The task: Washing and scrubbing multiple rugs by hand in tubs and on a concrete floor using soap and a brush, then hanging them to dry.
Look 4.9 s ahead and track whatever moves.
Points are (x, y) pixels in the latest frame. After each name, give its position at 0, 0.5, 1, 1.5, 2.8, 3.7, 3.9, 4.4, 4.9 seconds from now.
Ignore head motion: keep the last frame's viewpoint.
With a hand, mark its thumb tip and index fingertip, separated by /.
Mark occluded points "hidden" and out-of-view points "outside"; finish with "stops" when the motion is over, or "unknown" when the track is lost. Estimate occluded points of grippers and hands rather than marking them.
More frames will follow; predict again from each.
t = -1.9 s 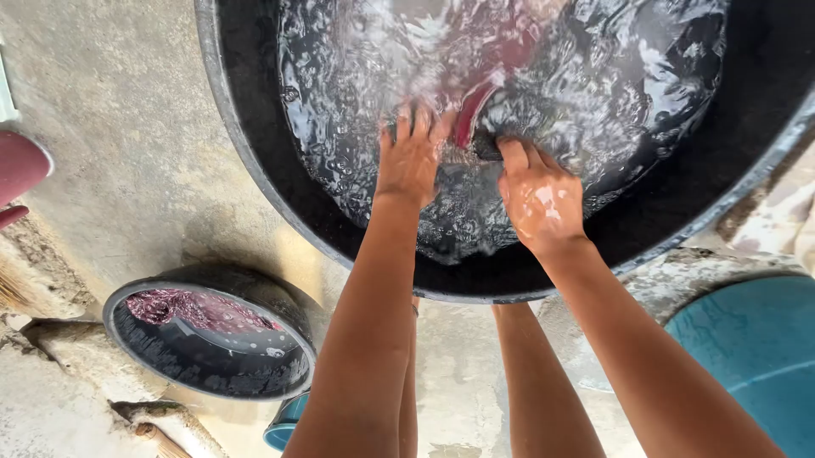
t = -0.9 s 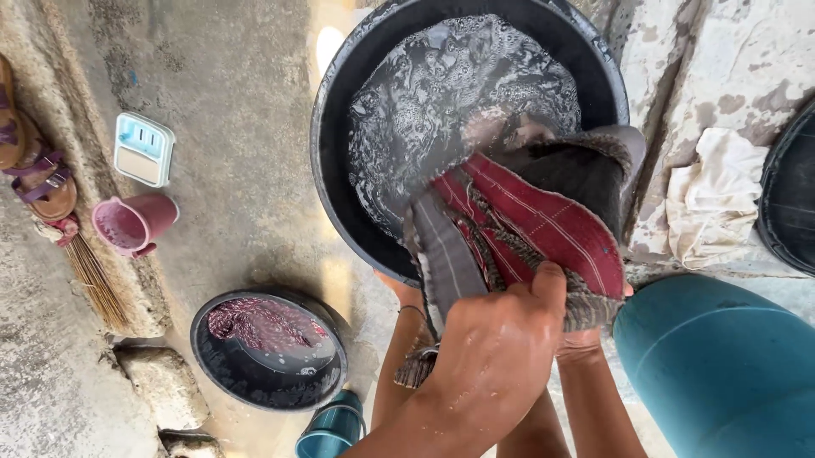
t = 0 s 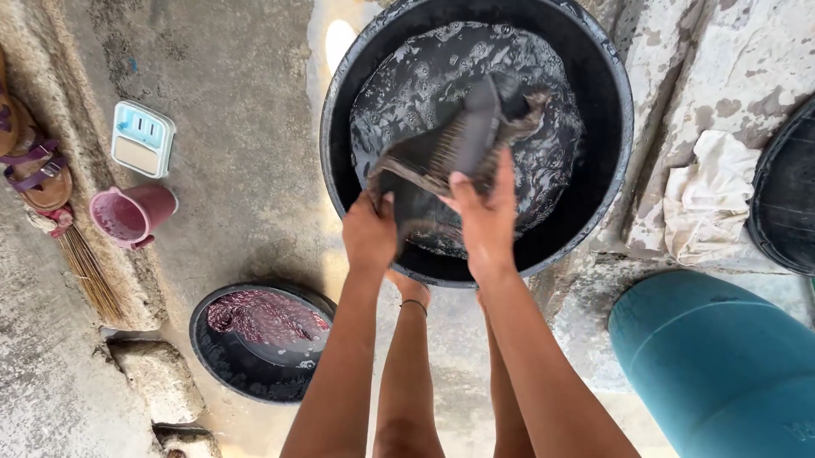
red and grey striped rug with black backing: (452, 153) (426, 144) (379, 183) (392, 178) (505, 129) (441, 182) (431, 168) (431, 136) (444, 154)
left hand: (389, 193)/(381, 202) (382, 147)/(399, 95) (442, 181)/(428, 130) (432, 195)/(428, 149) (484, 200)/(465, 157) (415, 223)/(421, 206) (415, 194)/(413, 151) (428, 151)/(401, 133) (424, 170)/(416, 162)
right hand: (455, 179)/(497, 143) (513, 192)/(525, 157) (464, 167)/(470, 114) (469, 173)/(464, 123) (526, 182)/(546, 177) (502, 239)/(503, 220) (488, 176)/(492, 169) (456, 130)/(452, 103) (477, 167)/(486, 132)

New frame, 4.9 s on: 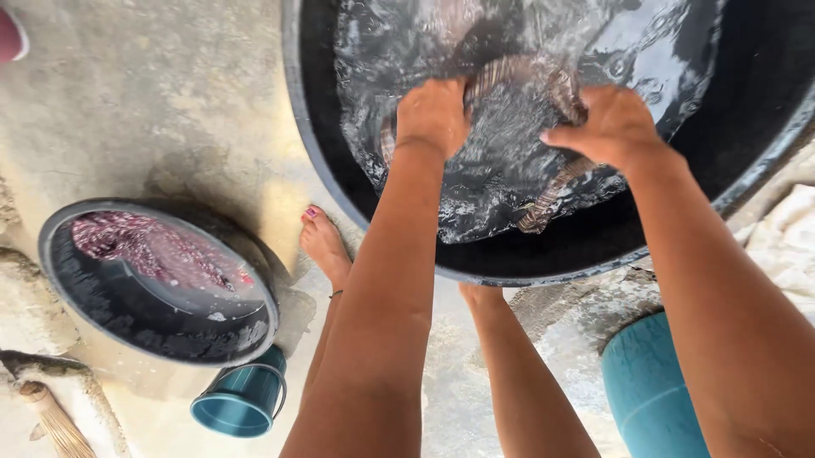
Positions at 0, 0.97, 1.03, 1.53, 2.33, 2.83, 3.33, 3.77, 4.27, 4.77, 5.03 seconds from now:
red and grey striped rug with black backing: (509, 95) hidden hidden hidden outside outside outside outside outside outside outside

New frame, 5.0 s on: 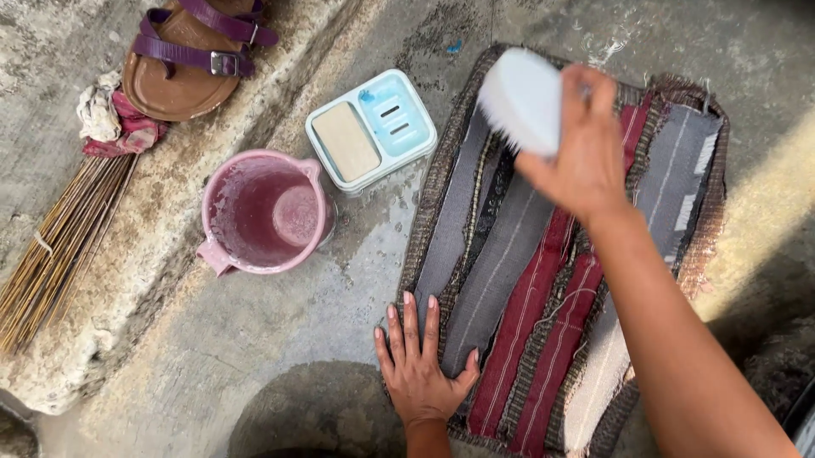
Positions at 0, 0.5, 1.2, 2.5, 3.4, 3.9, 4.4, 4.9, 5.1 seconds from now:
red and grey striped rug with black backing: (554, 254) (553, 245) (556, 244) (544, 267) (545, 265) (539, 257) (548, 286) (543, 287) (537, 273)
white oval scrub brush: (525, 102) (491, 178) (428, 320) (619, 119) (579, 457) (553, 310) (488, 332) (449, 380) (533, 418)
left hand: (470, 344)/(430, 295) (463, 343)/(422, 295) (453, 346)/(421, 301) (465, 353)/(421, 304) (469, 363)/(425, 313) (456, 353)/(418, 306) (392, 334)/(376, 300) (339, 338)/(320, 302) (425, 300)/(396, 262)

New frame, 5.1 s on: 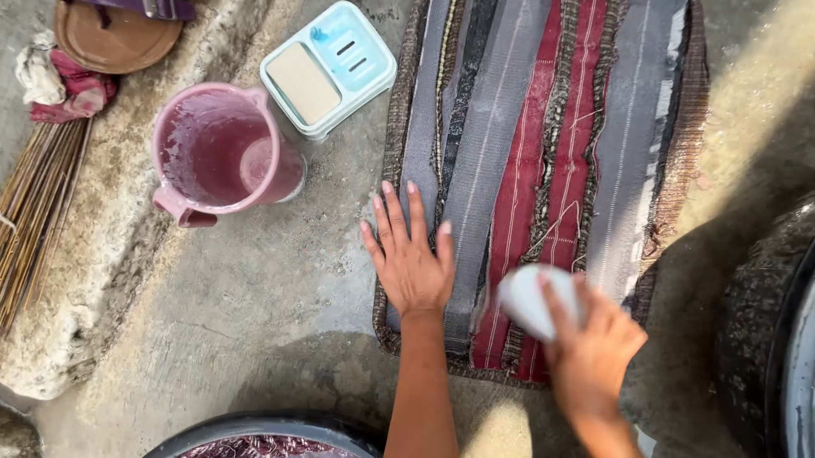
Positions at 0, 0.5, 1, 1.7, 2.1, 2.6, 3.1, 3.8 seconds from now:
red and grey striped rug with black backing: (535, 172) (538, 173) (544, 177) (540, 180) (533, 170) (541, 177) (546, 203) (603, 293)
white oval scrub brush: (545, 303) (518, 256) (482, 212) outside (507, 101) outside (513, 59) (788, 273)
left hand: (424, 219)/(389, 184) (448, 231)/(410, 187) (451, 235)/(412, 191) (450, 232)/(412, 188) (446, 230)/(407, 186) (451, 230)/(413, 188) (455, 238)/(415, 194) (515, 225)/(525, 234)
right hand: (561, 326)/(546, 269) (541, 249)/(541, 204) (502, 221)/(491, 159) (484, 26)/outside (509, 135)/(515, 57) outside (533, 92)/(539, 45) (813, 327)/outside

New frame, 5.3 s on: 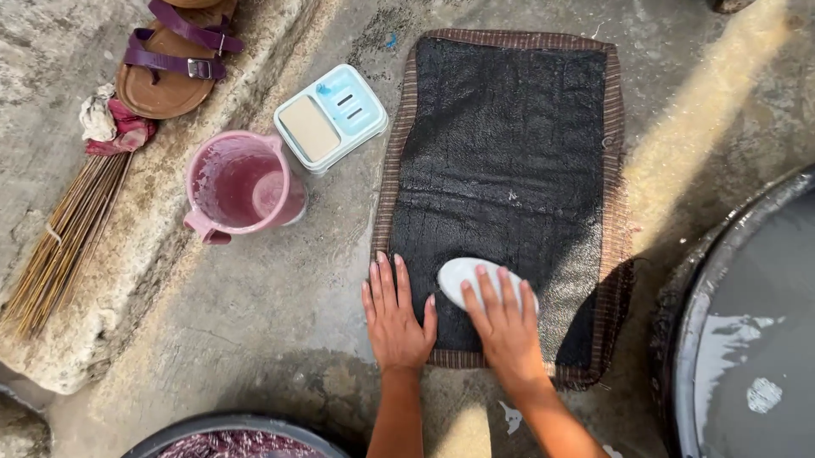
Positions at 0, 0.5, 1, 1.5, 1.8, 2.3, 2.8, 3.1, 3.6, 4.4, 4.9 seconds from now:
red and grey striped rug with black backing: (503, 204) (497, 198) (494, 199) (492, 202) (497, 198) (496, 184) (494, 199) (485, 203) (483, 206) (490, 202) (493, 199)
white oval scrub brush: (485, 288) (419, 267) (410, 228) (453, 184) (549, 75) (541, 262) (502, 304) (552, 238) (609, 157) (435, 179) (396, 132)
left hand: (431, 298)/(394, 259) (428, 303)/(385, 261) (425, 304)/(381, 263) (423, 305)/(380, 264) (427, 299)/(385, 256) (421, 296)/(386, 255) (403, 295)/(384, 257) (399, 299)/(382, 259) (397, 302)/(379, 262) stops
right hand: (492, 307)/(475, 270) (444, 244)/(427, 216) (414, 218)/(396, 180) (466, 197)/(454, 149) (552, 122)/(562, 58) (535, 296)/(555, 244) (501, 327)/(521, 277) (541, 280)/(574, 230) (584, 196)/(624, 154) (466, 183)/(472, 121) (430, 134)/(432, 69)

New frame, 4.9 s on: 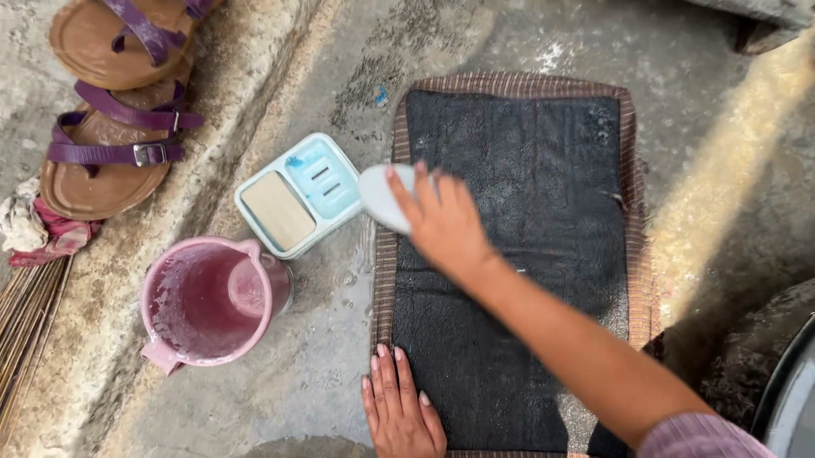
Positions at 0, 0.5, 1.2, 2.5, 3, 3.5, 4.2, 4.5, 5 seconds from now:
red and grey striped rug with black backing: (512, 267) (517, 256) (506, 257) (502, 264) (511, 259) (513, 262) (504, 284) (514, 304) (529, 335)
white oval scrub brush: (399, 198) (400, 345) (542, 339) (628, 68) (470, 69) (387, 259) (396, 295) outside outside
left hand: (421, 393)/(394, 352) (420, 389)/(395, 350) (419, 391)/(395, 348) (426, 389)/(398, 350) (423, 388)/(396, 348) (420, 388)/(393, 348) (384, 415)/(333, 393) (325, 435)/(301, 413) (418, 397)/(402, 356)
right hand: (436, 196)/(434, 132) (424, 330)/(395, 303) (567, 362)/(559, 325) (590, 96)/(645, 54) (471, 112)/(493, 66) (407, 252)/(376, 223) (419, 306)/(379, 281) (406, 448)/(369, 431) outside/(515, 448)

